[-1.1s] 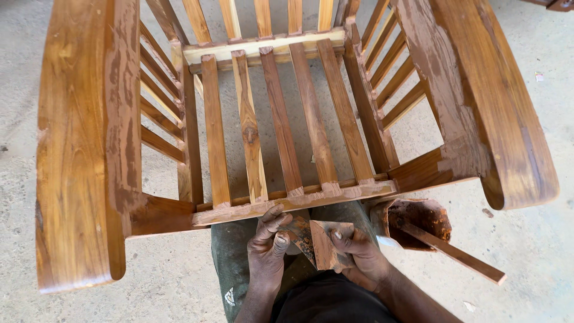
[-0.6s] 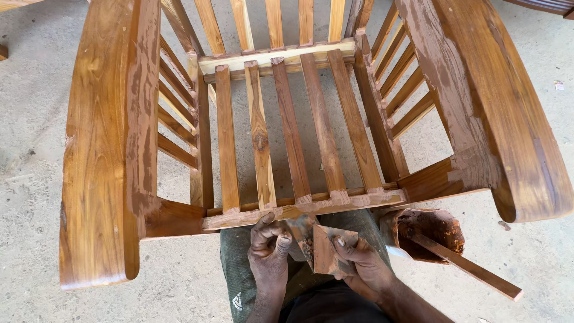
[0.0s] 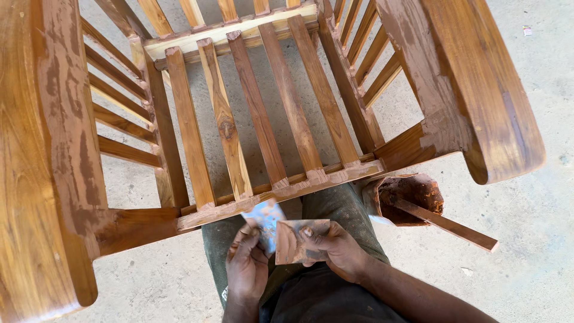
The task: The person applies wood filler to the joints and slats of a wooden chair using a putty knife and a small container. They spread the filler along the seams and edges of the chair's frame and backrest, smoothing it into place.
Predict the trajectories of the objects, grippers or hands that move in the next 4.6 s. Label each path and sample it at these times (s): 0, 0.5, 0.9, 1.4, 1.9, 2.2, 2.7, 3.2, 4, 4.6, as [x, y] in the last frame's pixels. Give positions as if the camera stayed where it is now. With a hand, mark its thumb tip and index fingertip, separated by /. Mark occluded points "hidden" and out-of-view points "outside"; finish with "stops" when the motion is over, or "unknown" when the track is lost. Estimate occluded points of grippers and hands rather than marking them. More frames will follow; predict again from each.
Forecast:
small blue filler-stained scraper: [265, 223] [259, 219] [272, 217] [267, 215] [295, 211] [272, 209] [273, 214] [290, 219] [256, 219] [300, 221]
wide metal putty blade coated with brown filler: [300, 241] [319, 215] [317, 208] [318, 210] [323, 203] [322, 198] [319, 203] [340, 173] [319, 212] [329, 230]
left hand: [251, 232]/[256, 221] [256, 224]/[249, 210] [274, 227]/[267, 207] [276, 219]/[276, 203] [297, 233]/[305, 215] [280, 224]/[279, 206] [278, 225]/[277, 208] [291, 228]/[295, 213] [238, 224]/[247, 207] [256, 236]/[261, 202]
right hand: [308, 229]/[296, 230] [329, 205]/[318, 201] [325, 205]/[316, 199] [326, 207]/[315, 206] [321, 200]/[310, 196] [330, 191]/[318, 193] [327, 196]/[315, 198] [347, 173]/[343, 168] [329, 204]/[320, 197] [330, 218]/[320, 210]

